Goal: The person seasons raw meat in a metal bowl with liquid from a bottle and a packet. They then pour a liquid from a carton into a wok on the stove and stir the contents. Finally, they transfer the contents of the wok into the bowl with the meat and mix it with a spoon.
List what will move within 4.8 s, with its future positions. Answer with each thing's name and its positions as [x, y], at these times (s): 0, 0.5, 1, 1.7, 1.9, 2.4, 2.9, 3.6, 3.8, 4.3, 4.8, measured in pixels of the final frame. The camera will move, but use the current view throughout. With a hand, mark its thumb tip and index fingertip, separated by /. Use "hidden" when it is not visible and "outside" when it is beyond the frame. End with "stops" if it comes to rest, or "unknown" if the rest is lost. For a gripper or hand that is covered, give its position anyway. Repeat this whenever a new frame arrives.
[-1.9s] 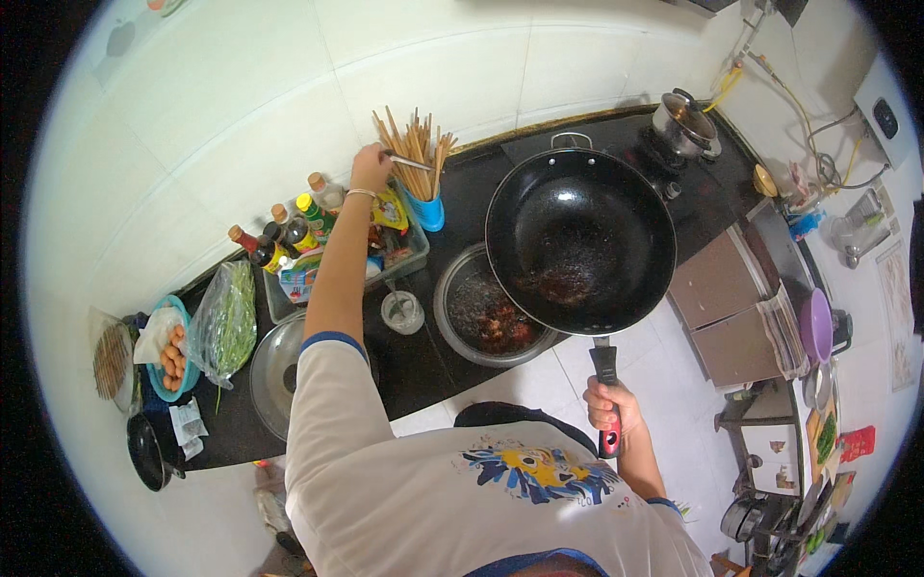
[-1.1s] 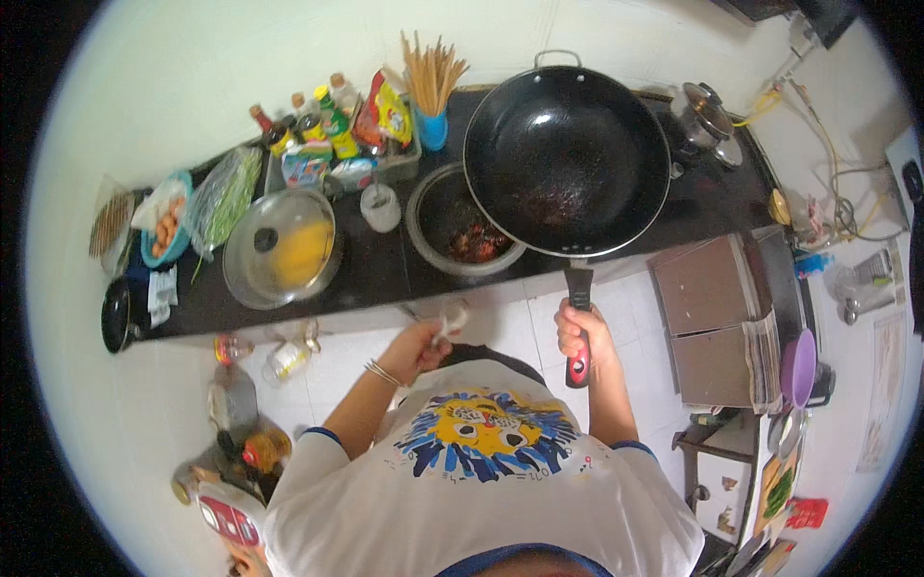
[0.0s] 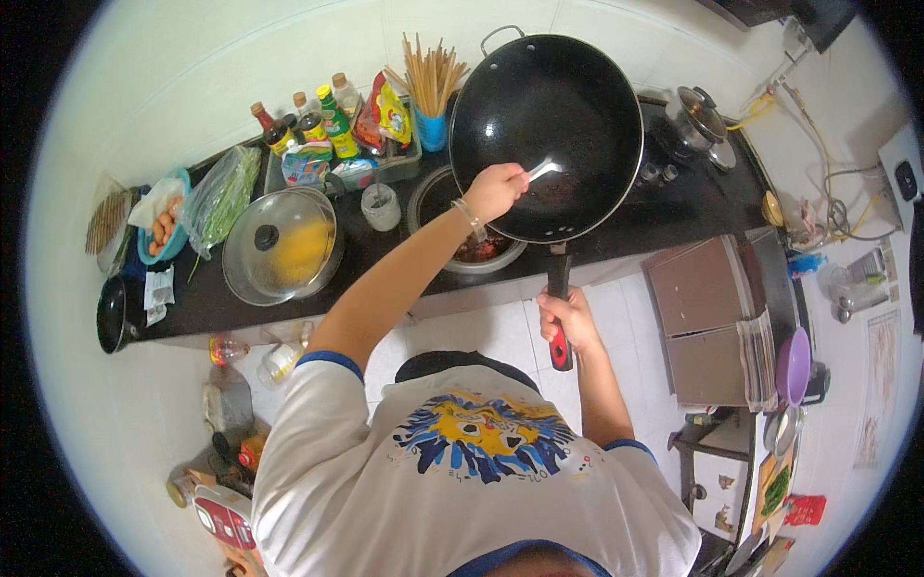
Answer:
metal spoon: [540, 170] [555, 159] [542, 168] [556, 178] [531, 183] [554, 187] [517, 194] [528, 186] [537, 160] [522, 198] [482, 217]
left hand: [529, 180]/[521, 194] [543, 159]/[534, 171] [531, 169]/[521, 181] [546, 180]/[537, 189] [520, 184]/[510, 191] [542, 191]/[535, 196] [510, 186]/[499, 195] [519, 185]/[509, 197] [528, 161]/[519, 175] [514, 196]/[504, 203] [477, 217]/[467, 221]
right hand: [540, 298]/[548, 303] [535, 307]/[543, 313] [540, 309]/[548, 315] [537, 312]/[545, 320] [538, 313]/[543, 318] [537, 317]/[543, 325] [540, 317]/[548, 327] [544, 315]/[550, 325] [545, 315]/[552, 326] [544, 312]/[551, 320] [537, 318]/[544, 325]

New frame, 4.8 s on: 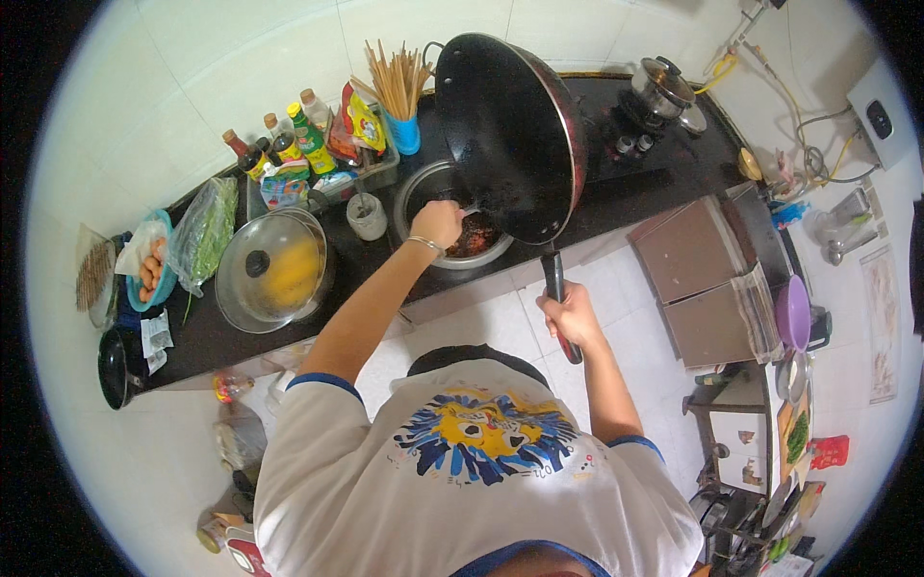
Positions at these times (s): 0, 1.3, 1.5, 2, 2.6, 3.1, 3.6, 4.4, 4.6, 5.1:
black wok with red and black handle: [510, 138] [534, 128] [529, 128] [525, 128] [520, 131] [529, 128] [539, 133] [529, 136] [546, 142] [550, 154]
metal spoon: [468, 211] [492, 196] [474, 199] [460, 192] [461, 196] [494, 203] [472, 207] [482, 202] [449, 203] [548, 190]
left hand: [462, 211]/[453, 217] [485, 200]/[477, 207] [467, 203]/[460, 209] [453, 199]/[446, 209] [463, 199]/[451, 208] [482, 204]/[476, 211] [472, 212]/[464, 220] [472, 204]/[462, 212] [442, 206]/[434, 216] [536, 187]/[524, 192]
right hand: [539, 301]/[547, 307] [546, 298]/[553, 306] [547, 298]/[554, 305] [546, 297]/[553, 305] [542, 297]/[551, 306] [546, 299]/[550, 305] [549, 302]/[554, 309] [549, 306]/[552, 311] [557, 305]/[560, 312] [558, 304]/[561, 312]

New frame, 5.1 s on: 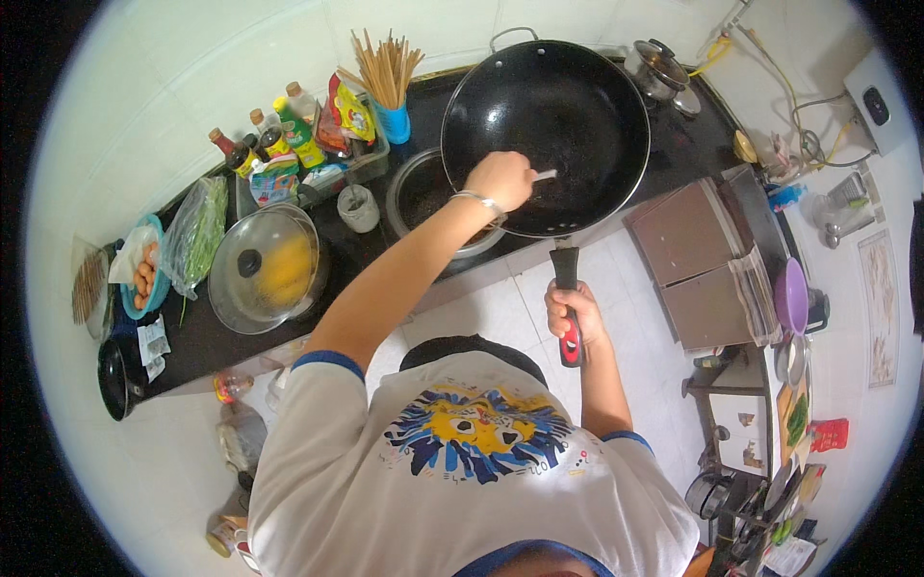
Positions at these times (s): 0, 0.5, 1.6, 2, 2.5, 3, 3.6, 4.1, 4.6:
black wok with red and black handle: [546, 138] [548, 132] [527, 120] [525, 118] [525, 117] [494, 126] [503, 123] [513, 121] [511, 121]
metal spoon: [544, 176] [555, 179] [527, 149] [518, 149] [502, 176] [511, 184] [477, 197] [455, 201] [454, 204]
left hand: [532, 173]/[519, 178] [544, 178]/[534, 186] [518, 152]/[510, 166] [512, 157]/[505, 172] [495, 176]/[485, 191] [498, 190]/[488, 197] [468, 202]/[464, 205] [451, 203]/[441, 213] [446, 207]/[438, 216]

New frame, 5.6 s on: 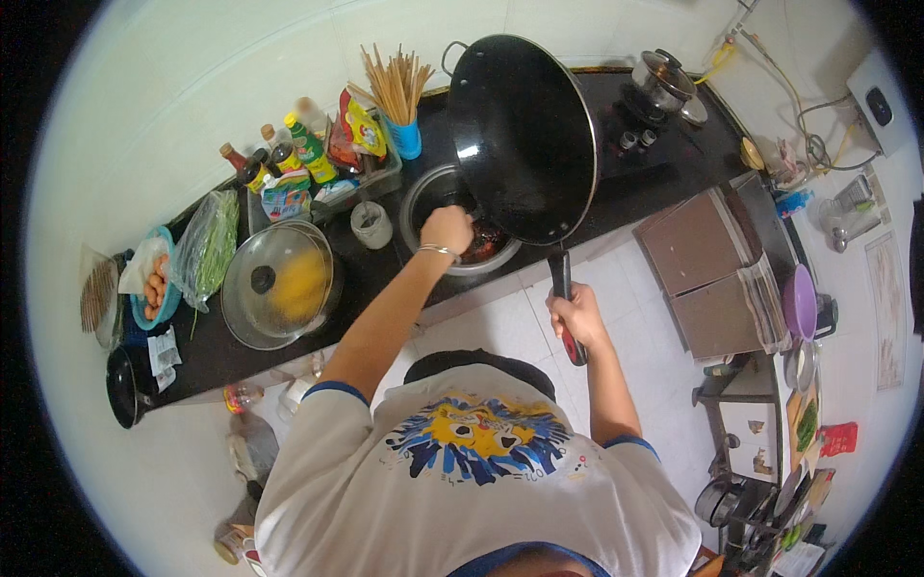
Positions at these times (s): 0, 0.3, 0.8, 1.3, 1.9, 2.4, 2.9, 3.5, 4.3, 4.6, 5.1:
black wok with red and black handle: [523, 140] [576, 125] [595, 77] [574, 82] [566, 80] stops
metal spoon: [474, 215] [461, 200] [483, 184] [477, 195] [476, 207] [500, 229] [498, 206] hidden hidden hidden [467, 218]
piece of raw seasoned meat: [479, 244] [479, 244] [479, 244] [479, 244] [479, 244] [479, 244] [479, 244] [468, 251] [463, 231] [443, 224] [443, 221]
left hand: [466, 222]/[458, 226] [452, 206]/[449, 227] [476, 197]/[483, 216] [473, 210]/[482, 226] [478, 224]/[480, 229] [508, 265]/[504, 250] [407, 236]/[398, 236] [410, 228]/[407, 247] [414, 229]/[414, 247] stops
right hand: [551, 301]/[554, 308] [589, 264]/[592, 273] [646, 149]/[649, 158] [623, 137]/[627, 143] [589, 194]/[580, 214] [503, 247]/[501, 262] [517, 219]/[521, 227] [510, 235]/[512, 239] [484, 217]/[490, 223] [461, 205]/[465, 208] [476, 210]/[484, 211]

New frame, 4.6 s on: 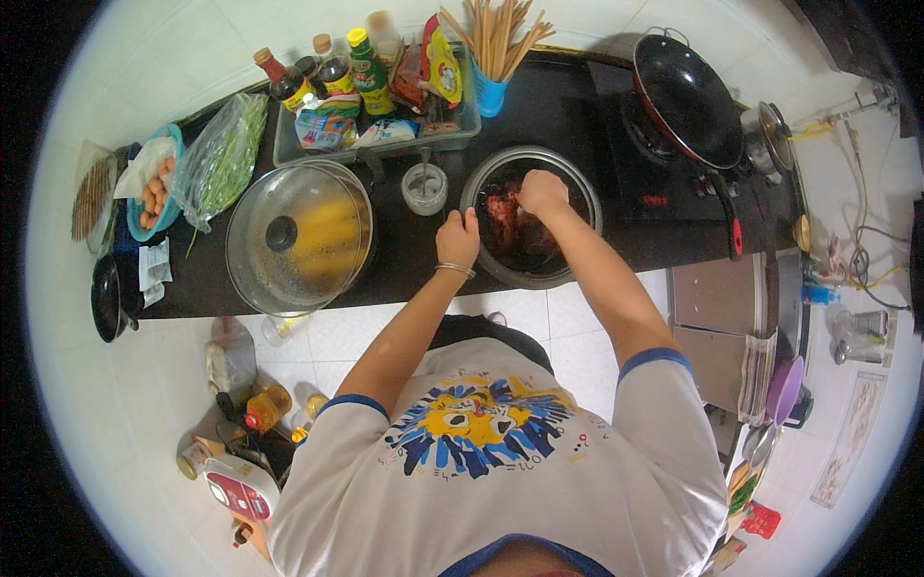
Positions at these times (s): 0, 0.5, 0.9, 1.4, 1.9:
right hand: [531, 194]/[533, 198] [548, 210]/[555, 211] [530, 250]/[533, 250] [549, 199]/[551, 203] [543, 254]/[545, 255]

